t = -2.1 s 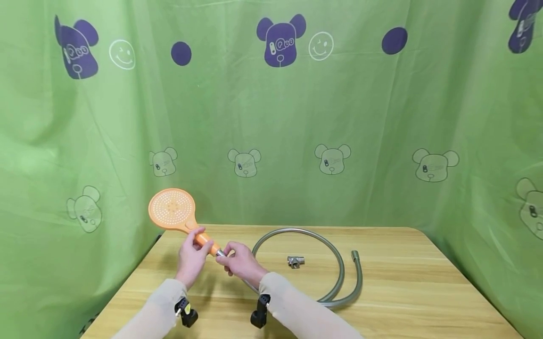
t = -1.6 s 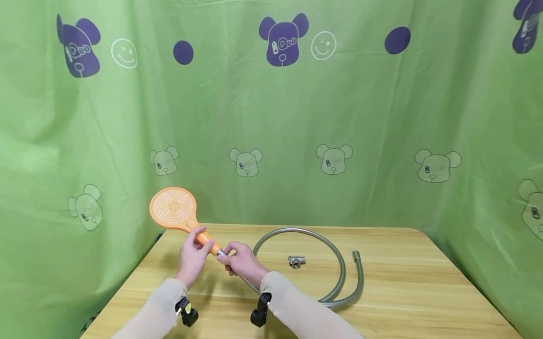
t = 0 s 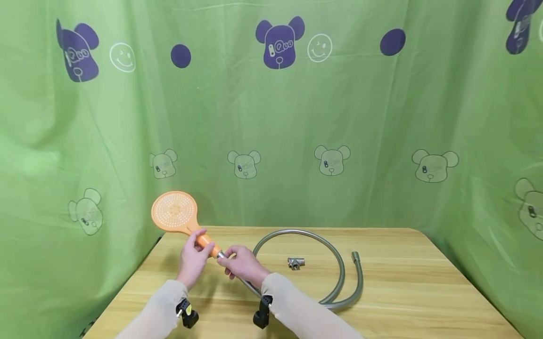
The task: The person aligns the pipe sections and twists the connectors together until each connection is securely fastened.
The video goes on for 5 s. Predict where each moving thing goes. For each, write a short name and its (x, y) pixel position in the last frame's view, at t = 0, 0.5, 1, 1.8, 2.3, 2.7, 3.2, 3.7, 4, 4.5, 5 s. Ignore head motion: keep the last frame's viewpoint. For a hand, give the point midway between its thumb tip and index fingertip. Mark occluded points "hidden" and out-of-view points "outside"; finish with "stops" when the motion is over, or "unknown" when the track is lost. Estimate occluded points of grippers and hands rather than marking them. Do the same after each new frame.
orange shower head: (180, 219) (180, 222) (183, 225) (183, 230) (184, 231) (185, 231) (186, 235) (186, 237) (187, 240) (187, 242) (190, 245)
flexible metal shower hose: (335, 293) (336, 292) (335, 293) (336, 293) (335, 293) (336, 291) (339, 286) (339, 284) (340, 283) (341, 280) (342, 278)
left hand: (225, 235) (224, 237) (223, 239) (223, 242) (223, 243) (223, 243) (223, 245) (223, 247) (224, 249) (224, 250) (225, 253)
right hand: (234, 260) (235, 260) (241, 258) (251, 255) (257, 256) (263, 258) (272, 257) (277, 258) (279, 258) (284, 257) (287, 257)

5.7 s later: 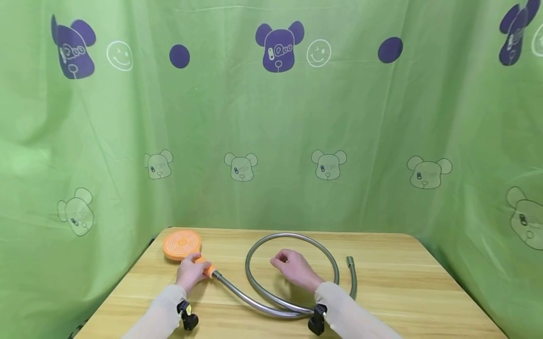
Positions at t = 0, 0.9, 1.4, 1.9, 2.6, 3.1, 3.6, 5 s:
flexible metal shower hose: (337, 282) (337, 281) (337, 281) (311, 311) stops
left hand: (219, 258) (220, 257) (217, 259) (220, 253) (242, 247) (251, 248) (263, 246) (291, 255)
right hand: (285, 260) (290, 260) (292, 260) (300, 257) (320, 254) (330, 254) (339, 256) (359, 262)

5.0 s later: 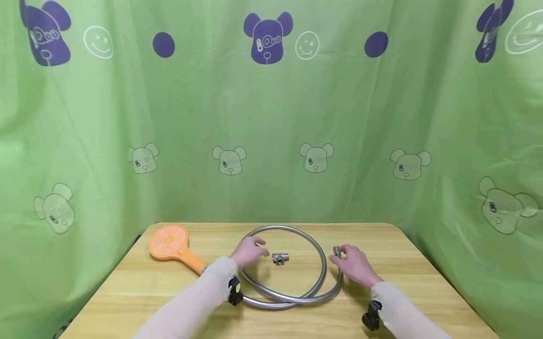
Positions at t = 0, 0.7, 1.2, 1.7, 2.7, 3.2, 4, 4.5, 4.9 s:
left hand: (281, 247) (289, 251) (291, 254) (294, 257) (293, 261) stops
right hand: (346, 251) (351, 254) (352, 255) (352, 257) (352, 258) (352, 262) (349, 266) stops

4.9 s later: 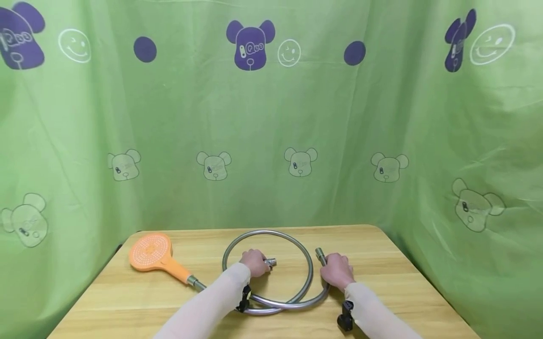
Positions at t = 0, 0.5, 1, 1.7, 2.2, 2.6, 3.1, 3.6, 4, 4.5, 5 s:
small chrome valve fitting: (269, 263) (269, 260) (269, 256) (268, 254) (268, 254) (264, 254) (263, 253) (262, 252) (260, 252) (258, 248) (257, 244)
left hand: (282, 267) (283, 265) (283, 262) (283, 259) (283, 257) (279, 258) (277, 258) (277, 257) (276, 256) (273, 252) (273, 248)
right hand: (337, 269) (336, 265) (336, 261) (335, 255) (334, 253) (333, 250) (332, 244) (328, 241) (325, 236) (315, 233) (305, 230)

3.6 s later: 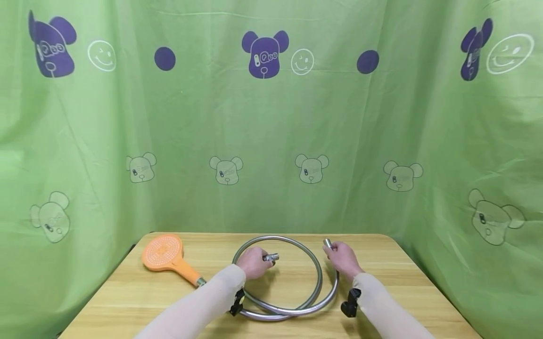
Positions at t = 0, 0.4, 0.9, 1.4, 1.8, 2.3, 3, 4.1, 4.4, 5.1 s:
flexible metal shower hose: (294, 312) (293, 312) (291, 312) (289, 312) (287, 312) (284, 312) (281, 314) stops
small chrome valve fitting: (271, 257) (269, 256) (267, 252) (267, 249) stops
left hand: (286, 263) (285, 261) (282, 257) (282, 253) (280, 247) (281, 244) (283, 246) stops
right hand: (338, 248) (335, 243) (325, 240) (315, 237) (309, 237) (306, 242) (297, 246) (293, 249) stops

